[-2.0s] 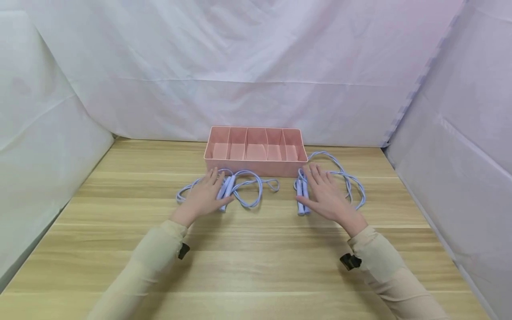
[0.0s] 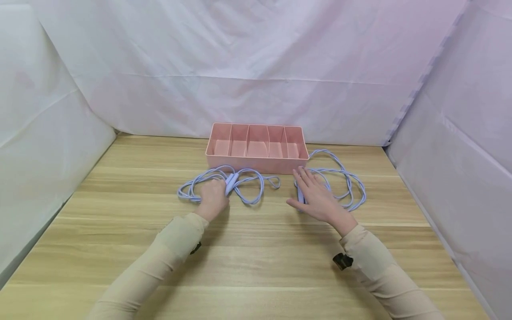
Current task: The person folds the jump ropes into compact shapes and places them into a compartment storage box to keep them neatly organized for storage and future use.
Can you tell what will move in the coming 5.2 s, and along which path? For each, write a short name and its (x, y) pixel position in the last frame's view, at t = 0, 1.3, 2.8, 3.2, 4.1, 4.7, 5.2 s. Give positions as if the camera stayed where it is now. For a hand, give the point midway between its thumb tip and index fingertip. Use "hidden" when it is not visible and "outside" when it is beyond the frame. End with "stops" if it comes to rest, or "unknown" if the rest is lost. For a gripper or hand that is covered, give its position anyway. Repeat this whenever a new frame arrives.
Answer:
light blue jump rope: (230, 185) (235, 175) (229, 180) (228, 181) (228, 188) stops
left hand: (222, 195) (229, 184) (229, 189) (229, 194) (225, 208) (223, 211) (218, 208)
right hand: (292, 186) (268, 161) (241, 189) (240, 186) (260, 167) (268, 159) (272, 158)

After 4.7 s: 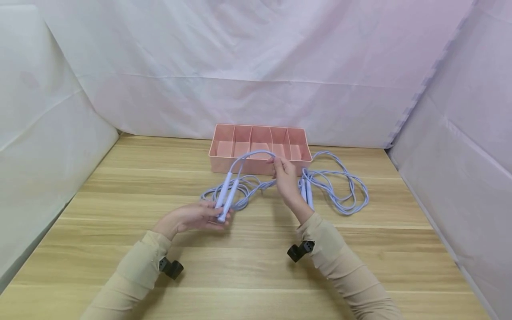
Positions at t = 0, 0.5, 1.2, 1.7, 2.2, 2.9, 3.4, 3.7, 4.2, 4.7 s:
light blue jump rope: (232, 189) (230, 188) (243, 208) (237, 198) (229, 175) (216, 154) (225, 159) (225, 166) (221, 170) (240, 209)
left hand: (227, 213) (221, 209) (227, 225) (226, 214) (222, 188) (209, 163) (218, 173) (219, 176) (213, 188) (219, 220)
right hand: (272, 160) (276, 159) (242, 216) (236, 193) (232, 173) (244, 184) (239, 177) (240, 181) (240, 190) (237, 183)

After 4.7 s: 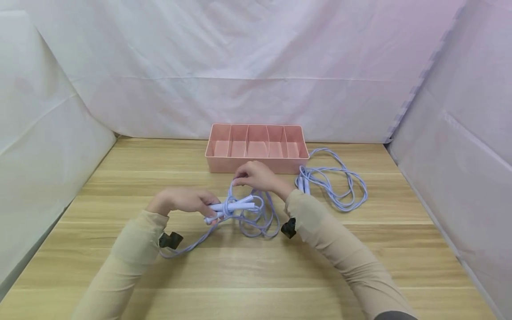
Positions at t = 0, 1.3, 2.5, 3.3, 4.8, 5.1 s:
light blue jump rope: (237, 209) (221, 152) (213, 151) (240, 203) (226, 168) (223, 163)
left hand: (215, 220) (212, 168) (210, 167) (227, 217) (218, 183) (216, 175)
right hand: (233, 182) (226, 156) (245, 188) (243, 185) (235, 175) (229, 184)

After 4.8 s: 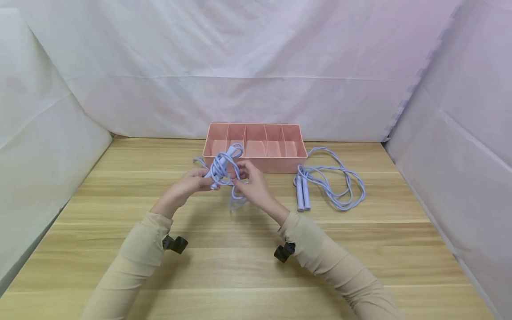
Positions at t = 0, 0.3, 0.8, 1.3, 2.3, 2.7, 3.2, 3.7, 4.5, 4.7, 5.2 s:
light blue jump rope: (224, 168) (221, 162) (201, 152) (201, 153) (228, 182) (242, 214) (238, 219) (236, 216) (221, 177) (220, 172) (222, 161)
left hand: (216, 182) (214, 174) (199, 168) (197, 168) (217, 203) (226, 229) (223, 233) (220, 230) (212, 197) (213, 188) (216, 177)
right hand: (233, 175) (226, 183) (233, 187) (245, 196) (248, 198) (244, 190) (246, 176) (246, 171) (245, 174) (242, 181) (239, 187)

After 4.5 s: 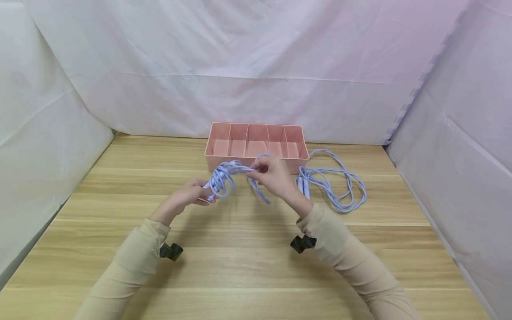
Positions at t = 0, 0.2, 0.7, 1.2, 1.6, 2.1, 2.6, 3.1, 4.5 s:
light blue jump rope: (223, 177) (223, 172) (224, 160) (219, 156) (210, 151) (212, 156) (221, 168) (234, 188) (236, 211)
left hand: (214, 196) (215, 188) (218, 176) (217, 172) (207, 169) (208, 174) (213, 186) (221, 205) (222, 222)
right hand: (248, 174) (244, 181) (241, 187) (240, 191) (244, 192) (244, 190) (241, 194) (245, 184) (241, 186)

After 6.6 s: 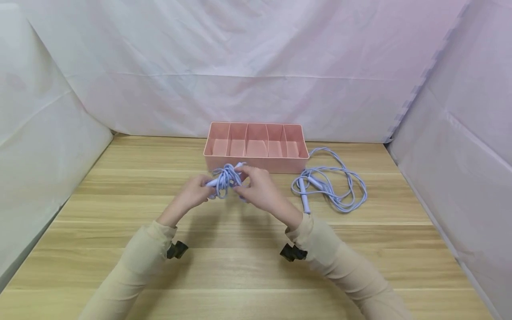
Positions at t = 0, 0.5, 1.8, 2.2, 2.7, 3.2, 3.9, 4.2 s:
light blue jump rope: (226, 178) (226, 170) (226, 181) (241, 232) (238, 212) (229, 184) (219, 167) (220, 169)
left hand: (216, 191) (219, 183) (215, 201) (221, 242) (223, 226) (225, 198) (214, 186) (215, 189)
right hand: (232, 180) (228, 184) (253, 209) (246, 204) (242, 187) (231, 180) (242, 201) (248, 199)

